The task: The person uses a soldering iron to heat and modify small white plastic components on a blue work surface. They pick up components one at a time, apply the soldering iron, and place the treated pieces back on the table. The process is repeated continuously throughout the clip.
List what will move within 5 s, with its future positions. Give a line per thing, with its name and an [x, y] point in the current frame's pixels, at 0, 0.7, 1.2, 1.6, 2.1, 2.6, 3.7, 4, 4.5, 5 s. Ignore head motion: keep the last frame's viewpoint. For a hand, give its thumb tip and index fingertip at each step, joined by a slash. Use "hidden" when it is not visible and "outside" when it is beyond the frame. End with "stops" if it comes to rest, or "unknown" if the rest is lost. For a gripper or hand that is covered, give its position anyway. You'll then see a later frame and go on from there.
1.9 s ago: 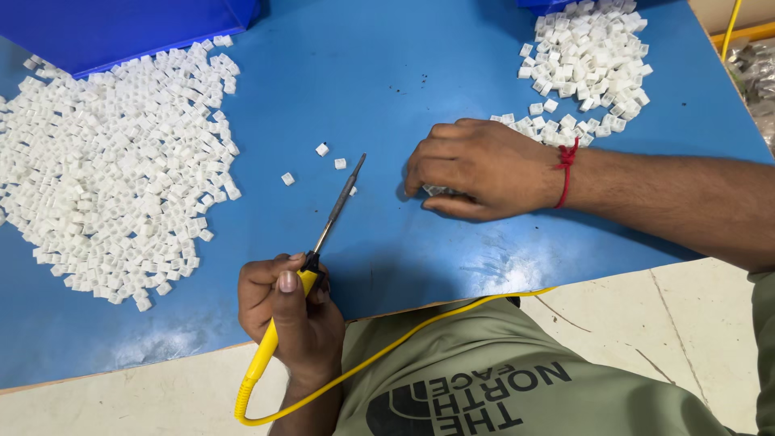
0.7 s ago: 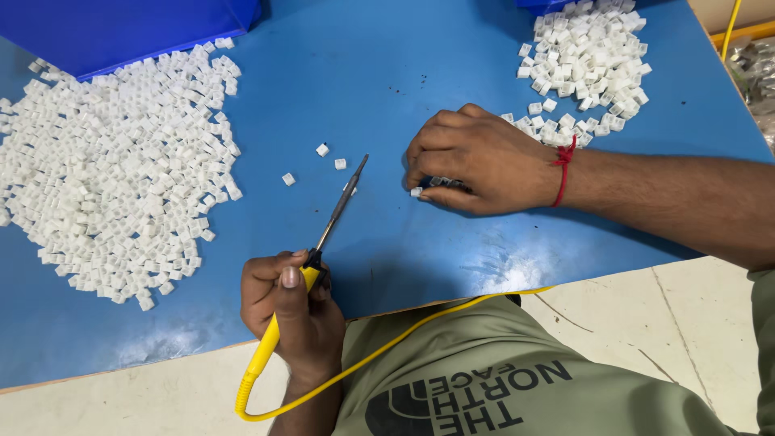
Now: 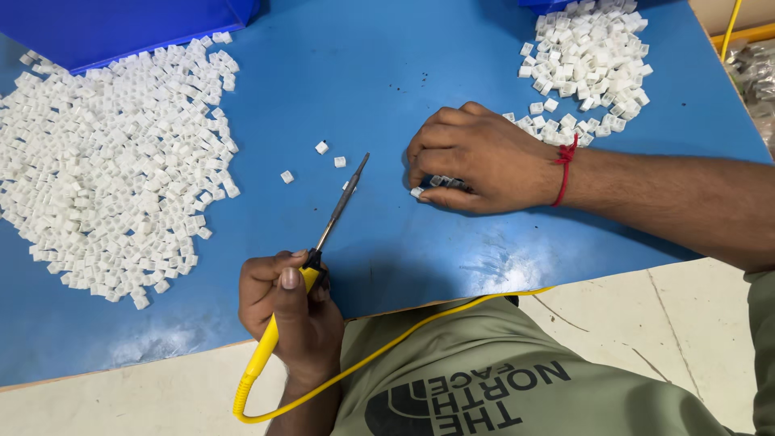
yellow soldering iron: [309, 269] [309, 269] [308, 270] [309, 270] [309, 268] [305, 271] [310, 278] [330, 281] stops
left hand: [287, 271]/[297, 264] [287, 273]/[297, 264] [287, 273]/[295, 264] [288, 272]/[298, 264] [288, 268]/[297, 263] [283, 269]/[295, 263] [288, 272]/[298, 275] [318, 271]/[324, 282] [321, 265]/[329, 277] [322, 266]/[329, 281]

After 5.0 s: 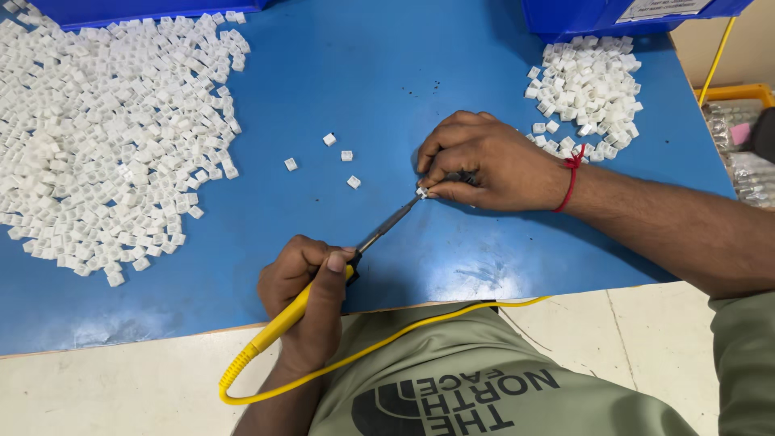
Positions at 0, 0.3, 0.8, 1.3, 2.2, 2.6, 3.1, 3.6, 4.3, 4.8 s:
left hand: [335, 254]/[337, 271] [315, 252]/[324, 259] [315, 251]/[324, 256] [321, 255]/[325, 265] [327, 254]/[328, 266] [329, 253]/[329, 267] [322, 255]/[324, 265] stops

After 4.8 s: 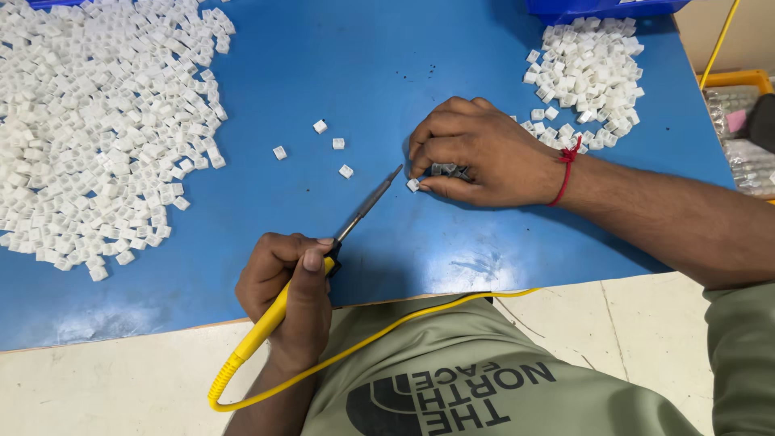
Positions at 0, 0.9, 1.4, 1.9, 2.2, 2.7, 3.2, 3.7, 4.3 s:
right hand: [426, 191]/[422, 179] [428, 192]/[422, 178] [427, 192]/[423, 178] [426, 191]/[422, 179] [426, 191]/[422, 179] [428, 192]/[425, 179] [427, 192]/[424, 179] [429, 202]/[402, 157] [428, 198]/[412, 173]

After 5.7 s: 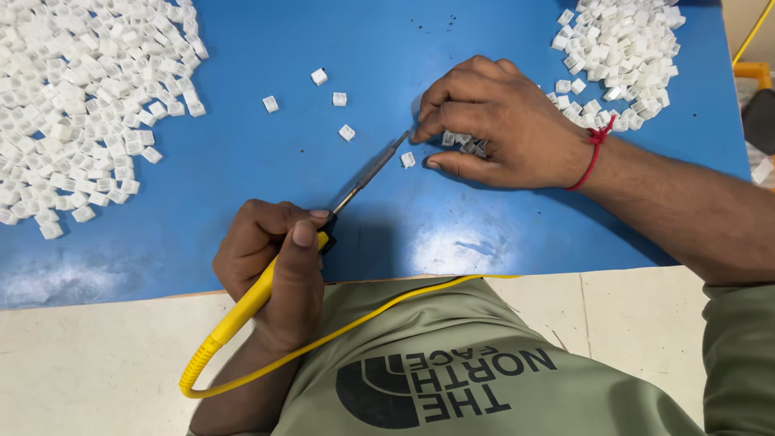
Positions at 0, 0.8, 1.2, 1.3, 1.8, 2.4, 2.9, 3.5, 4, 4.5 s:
yellow soldering iron: [318, 235] [320, 224] [308, 224] [312, 214] [315, 214] [311, 215] [324, 242] [326, 239] stops
small white plastic component: [407, 160] [430, 155] [445, 153] [441, 155] [284, 95] stops
left hand: [303, 222]/[301, 233] [293, 218]/[301, 213] [279, 220]/[292, 213] [278, 213]/[294, 208] [287, 208]/[297, 206] [287, 213]/[298, 214] [295, 227]/[310, 244] [298, 223]/[313, 236] [303, 223]/[318, 238] [305, 219]/[312, 233]
right hand: [434, 169]/[422, 142] [442, 165]/[439, 152] [457, 174]/[458, 145] [461, 187]/[466, 156] [471, 143]/[466, 122] [455, 173]/[446, 158] [456, 170]/[456, 157] [459, 169]/[453, 156] [456, 168]/[452, 155] [454, 166]/[447, 151]

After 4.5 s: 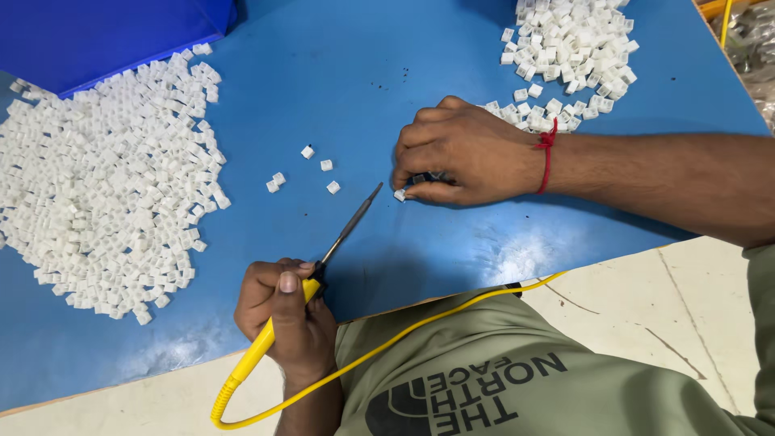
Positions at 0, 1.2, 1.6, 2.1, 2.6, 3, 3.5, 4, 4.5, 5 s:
left hand: [287, 274]/[302, 283] [285, 275]/[298, 281] [289, 276]/[302, 278] [282, 274]/[296, 279] [284, 274]/[298, 280] [292, 274]/[304, 282] [297, 273]/[308, 281] [288, 276]/[301, 282] [268, 276]/[297, 286] [269, 274]/[292, 281]

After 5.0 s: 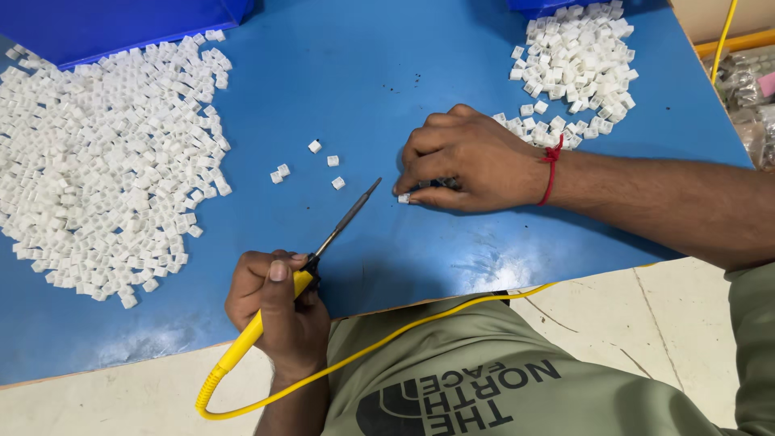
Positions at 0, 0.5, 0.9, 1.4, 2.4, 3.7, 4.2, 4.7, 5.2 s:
yellow soldering iron: [304, 274] [317, 278] [320, 279] [303, 277] [317, 276] [315, 273] [315, 272] [321, 275] [326, 277]
small white plastic component: [403, 197] [403, 194] [402, 194] [383, 193] [343, 187] stops
small white plastic component: hidden hidden hidden [423, 183] [407, 192] stops
left hand: [274, 265]/[295, 274] [293, 266]/[304, 278] [300, 265]/[310, 274] [273, 268]/[293, 272] [291, 265]/[303, 273] [291, 262]/[304, 268] [292, 261]/[304, 270] [298, 262]/[310, 270] [307, 262]/[316, 275]

